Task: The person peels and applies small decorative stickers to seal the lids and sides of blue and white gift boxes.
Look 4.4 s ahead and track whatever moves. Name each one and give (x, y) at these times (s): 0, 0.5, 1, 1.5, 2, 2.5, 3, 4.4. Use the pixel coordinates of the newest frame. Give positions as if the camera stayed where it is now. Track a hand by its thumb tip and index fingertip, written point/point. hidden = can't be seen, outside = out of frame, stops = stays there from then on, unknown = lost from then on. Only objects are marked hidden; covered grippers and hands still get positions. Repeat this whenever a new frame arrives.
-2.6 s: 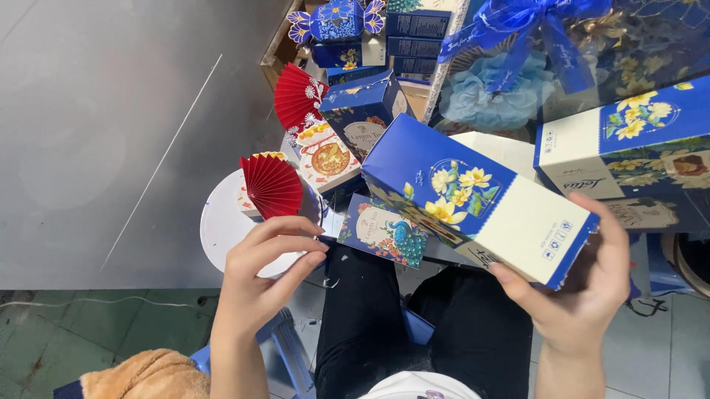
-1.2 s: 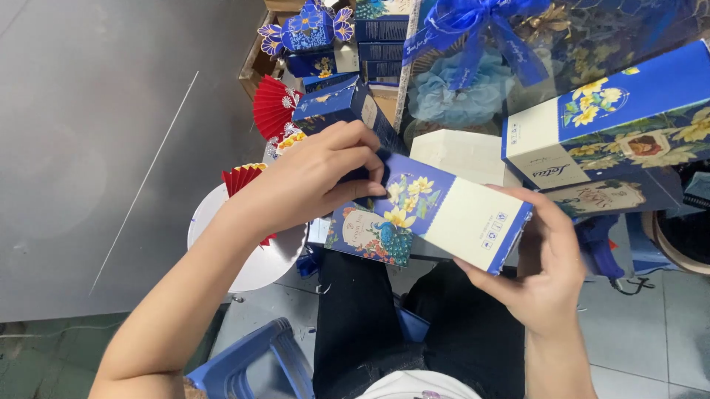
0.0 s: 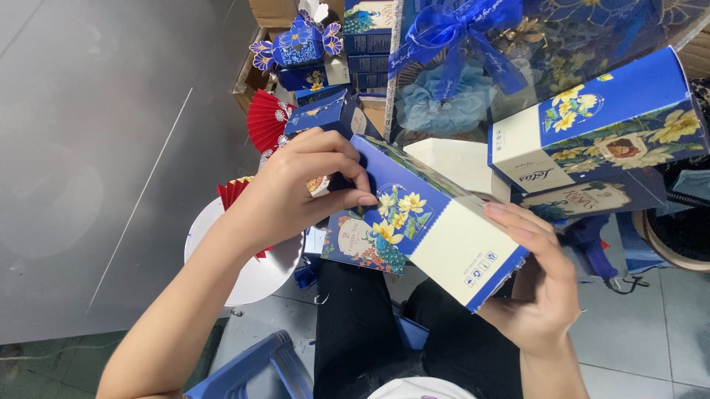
blue and cream Lotus gift box with yellow flowers: (435, 219) (440, 212) (452, 200) (446, 193) (442, 191) (447, 192) (380, 176) (350, 225)
left hand: (369, 205)/(367, 189) (386, 180)/(369, 181) (381, 181)/(382, 165) (397, 178)/(409, 156) (400, 169)/(399, 151) (394, 150)/(392, 149) (318, 203)/(299, 149) (301, 232)/(313, 198)
right hand: (452, 297)/(517, 230) (444, 288)/(514, 234) (462, 279)/(541, 218) (455, 267)/(536, 212) (446, 269)/(523, 216) (451, 266)/(529, 213) (439, 247)/(468, 193) (402, 308)/(403, 234)

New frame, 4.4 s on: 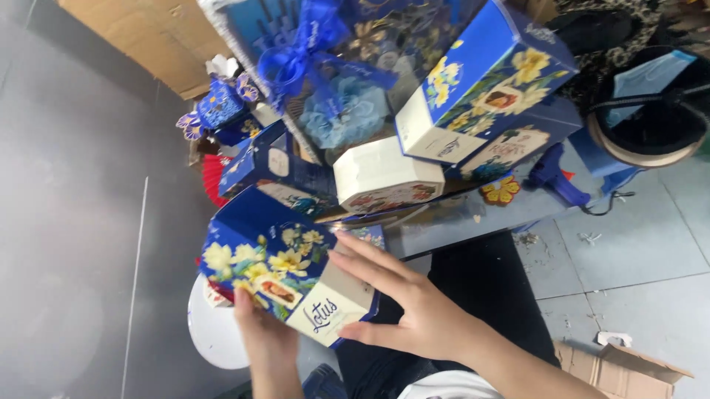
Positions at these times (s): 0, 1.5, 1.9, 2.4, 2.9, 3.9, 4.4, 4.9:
blue and cream Lotus gift box with yellow flowers: (288, 266) (318, 270) (322, 272) (321, 268) (331, 267) (319, 258) (322, 259) (315, 259)
left hand: (248, 289)/(261, 248) (273, 266)/(303, 245) (275, 265)/(304, 249) (272, 260)/(300, 237) (283, 256)/(310, 233) (272, 253)/(296, 233) (276, 255)/(298, 235) (268, 256)/(294, 234)
right hand: (349, 328)/(330, 258) (354, 256)/(362, 249) (355, 253)/(372, 250) (357, 275)/(355, 265) (355, 261)/(374, 261) (353, 264)/(360, 253) (348, 258)/(369, 257) (344, 271)/(358, 253)

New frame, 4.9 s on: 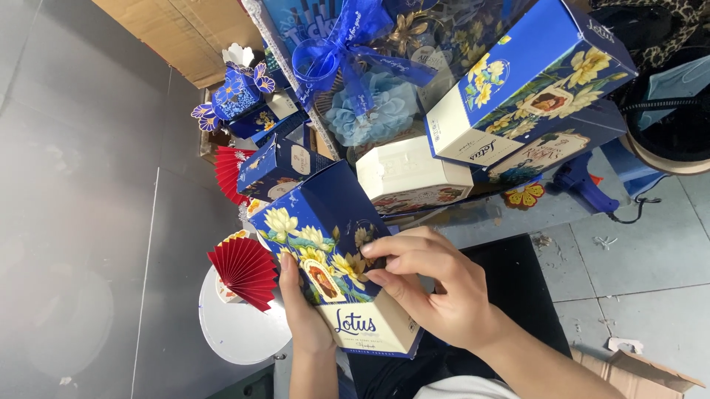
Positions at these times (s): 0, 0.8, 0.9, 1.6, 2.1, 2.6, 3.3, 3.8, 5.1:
blue and cream Lotus gift box with yellow flowers: (336, 263) (339, 264) (341, 263) (340, 267) (348, 269) (342, 270) (348, 271) (324, 262) (310, 268)
left hand: (289, 259)/(314, 235) (291, 257)/(316, 234) (292, 256)/(316, 230) (292, 258)/(316, 233) (297, 257)/(324, 230) (290, 260)/(318, 232) (297, 257)/(321, 239) (274, 270)/(302, 247) (271, 312)/(263, 267)
right hand: (377, 283)/(394, 266) (383, 275)/(401, 272) (385, 275)/(405, 266) (379, 287)/(391, 279) (384, 279)/(415, 286) (387, 285)/(417, 282) (382, 271)/(418, 275) (396, 270)/(443, 284) (371, 316)/(417, 291)

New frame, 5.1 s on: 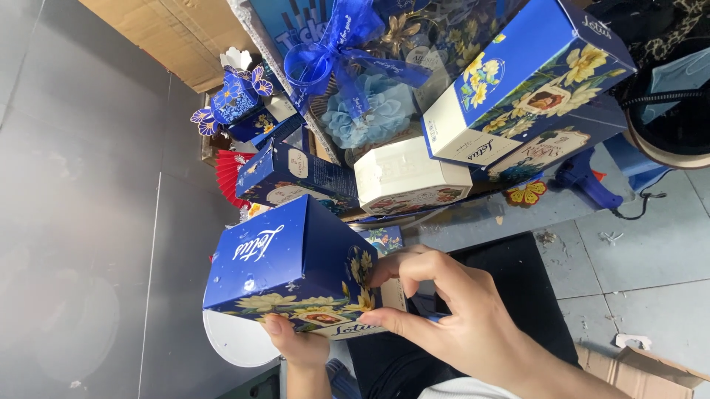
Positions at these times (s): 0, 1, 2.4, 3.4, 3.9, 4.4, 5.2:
blue and cream Lotus gift box with yellow flowers: (311, 270) (313, 271) (319, 275) (318, 273) (317, 275) (319, 275) (329, 272)
left hand: (272, 316)/(265, 270) (272, 313)/(261, 269) (276, 304)/(279, 263) (274, 292)/(279, 255) (274, 293)/(277, 255) (271, 284)/(284, 256) (284, 267)/(300, 250)
right hand: (371, 320)/(416, 294) (395, 300)/(407, 300) (393, 297)/(411, 299) (398, 294)/(419, 301) (395, 281)/(423, 296) (381, 291)/(407, 293) (395, 282)/(422, 292)

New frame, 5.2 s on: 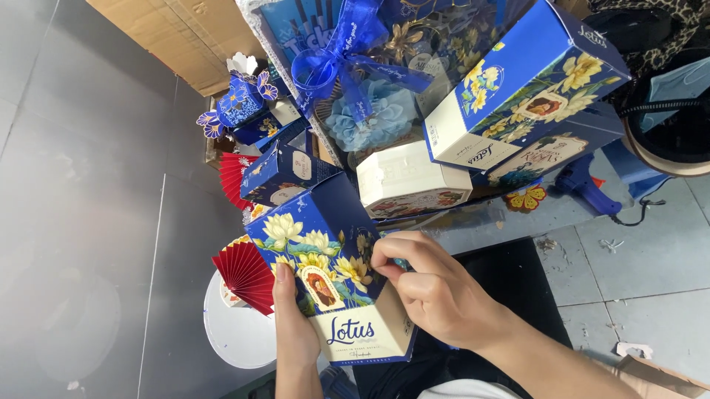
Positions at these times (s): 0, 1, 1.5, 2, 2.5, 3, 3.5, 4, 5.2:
blue and cream Lotus gift box with yellow flowers: (331, 272) (336, 273) (349, 279) (350, 279) (376, 300) (379, 300) (376, 295) (384, 295) (387, 291)
left hand: (286, 265)/(302, 250) (292, 260)/(314, 251) (302, 259)/(323, 257) (300, 257)/(325, 249) (330, 257)/(383, 258) (337, 257)/(383, 255) (331, 253)/(384, 253) (341, 251)/(387, 251) (331, 253)/(364, 244)
right hand: (396, 280)/(422, 290) (401, 285)/(405, 282) (398, 260)/(425, 271) (396, 293)/(402, 286) (403, 317)/(413, 326) (412, 320)/(414, 316) (420, 305)/(417, 307) (416, 291)/(413, 298) (437, 296)/(449, 295)

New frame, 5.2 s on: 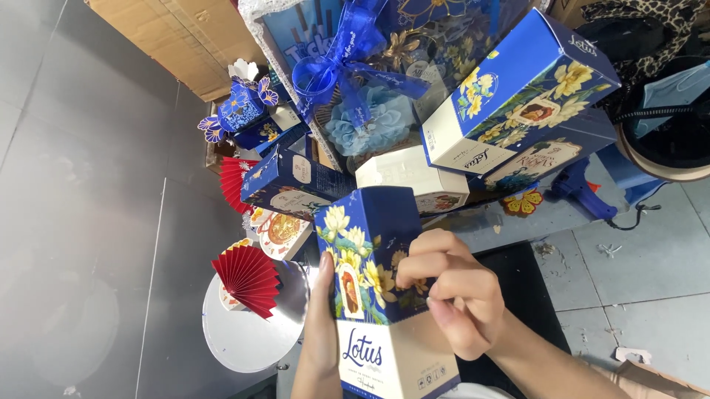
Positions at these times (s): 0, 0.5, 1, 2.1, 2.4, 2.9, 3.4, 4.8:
blue and cream Lotus gift box with yellow flowers: (385, 294) (383, 293) (370, 292) (369, 291) (369, 290) (366, 295) (364, 293) (354, 284)
left hand: (329, 256)/(362, 247) (330, 255)/(361, 253) (319, 258)/(351, 260) (319, 258)/(342, 258) (319, 259)/(347, 266) (318, 263)/(348, 276) (315, 263)/(339, 261) (310, 273)/(328, 259)
right hand: (433, 298)/(445, 297) (431, 298)/(443, 300) (406, 289)/(418, 274) (420, 294)/(429, 295) (421, 276)/(410, 284) (447, 271)/(459, 275) (407, 271)/(418, 250) (400, 283)/(430, 245)

